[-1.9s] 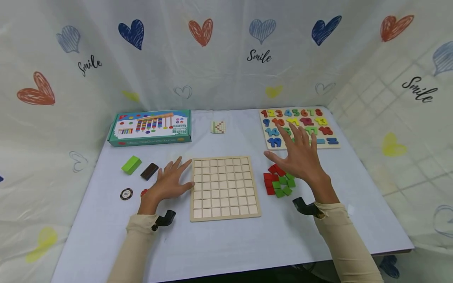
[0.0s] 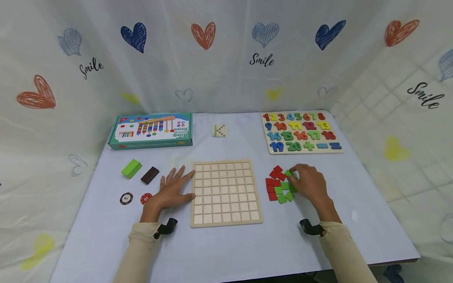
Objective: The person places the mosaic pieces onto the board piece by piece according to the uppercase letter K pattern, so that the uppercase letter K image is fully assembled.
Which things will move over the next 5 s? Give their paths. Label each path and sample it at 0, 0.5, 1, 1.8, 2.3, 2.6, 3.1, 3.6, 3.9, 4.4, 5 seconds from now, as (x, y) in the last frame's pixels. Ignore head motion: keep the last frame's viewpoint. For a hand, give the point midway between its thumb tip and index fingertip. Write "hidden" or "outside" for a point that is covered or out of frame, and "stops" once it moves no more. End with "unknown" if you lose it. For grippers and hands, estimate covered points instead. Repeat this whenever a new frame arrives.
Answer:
green square mosaic tile: (288, 173) (289, 173) (285, 166) (220, 164) (206, 168) stops
right hand: (296, 176) (297, 176) (292, 167) (227, 163) (211, 168) (211, 166) (211, 167) (219, 166) (246, 171) (292, 176) (300, 185)

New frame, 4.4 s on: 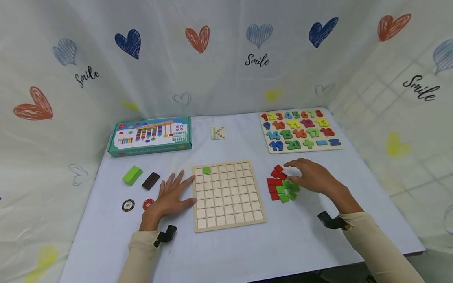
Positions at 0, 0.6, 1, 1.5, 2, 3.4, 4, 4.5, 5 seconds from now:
green square mosaic tile: (296, 180) (296, 180) (297, 180) (296, 181) (276, 166) (206, 178) stops
right hand: (292, 175) (300, 183) (302, 183) (302, 182) (281, 169) (211, 177) (211, 179) (212, 179) (230, 171)

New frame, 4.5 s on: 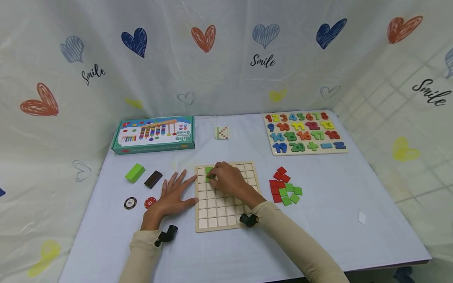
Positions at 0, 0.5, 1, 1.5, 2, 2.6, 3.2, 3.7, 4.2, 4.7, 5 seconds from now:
green square mosaic tile: (297, 190) (297, 190) (297, 190) (297, 190) (299, 192) (297, 193) (279, 180) (231, 183) (209, 185) stops
right hand: (215, 179) (233, 172) (277, 177) (304, 194) (305, 194) (303, 195) (283, 181) (236, 184) (214, 184) (216, 184) (216, 188)

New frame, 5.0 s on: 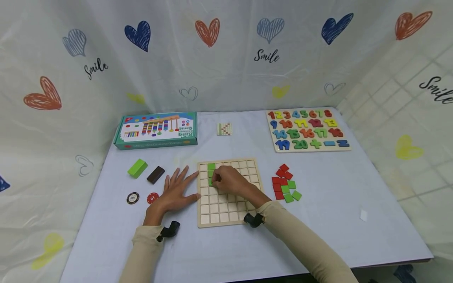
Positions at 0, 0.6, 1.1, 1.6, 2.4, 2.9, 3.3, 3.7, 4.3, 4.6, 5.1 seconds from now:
green square mosaic tile: (292, 185) (292, 185) (292, 185) (292, 185) (292, 184) (293, 185) (294, 186) (289, 177) (227, 186) (212, 189) (212, 191)
right hand: (218, 185) (225, 178) (268, 174) (302, 188) (299, 188) (300, 187) (302, 187) (296, 177) (235, 186) (220, 189) (218, 190)

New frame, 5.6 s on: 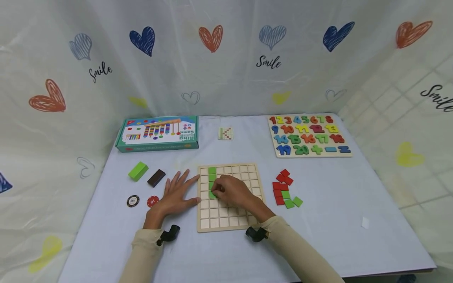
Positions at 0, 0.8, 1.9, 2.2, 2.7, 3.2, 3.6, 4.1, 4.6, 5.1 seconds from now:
green square mosaic tile: (297, 201) (297, 201) (296, 199) (296, 200) (299, 200) (266, 192) (220, 197) (212, 202) stops
right hand: (218, 194) (236, 187) (301, 202) (302, 202) (306, 200) (272, 194) (226, 198) (218, 203) stops

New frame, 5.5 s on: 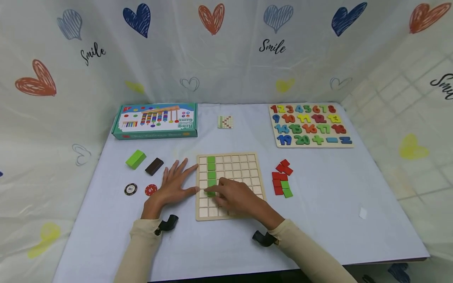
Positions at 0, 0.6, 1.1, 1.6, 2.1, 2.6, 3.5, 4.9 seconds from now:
green square mosaic tile: (285, 185) (285, 185) (285, 185) (285, 188) (285, 187) (285, 187) (284, 188) (257, 179)
right hand: (216, 196) (239, 186) (289, 183) (293, 185) (291, 183) (289, 179) (292, 190) (262, 179)

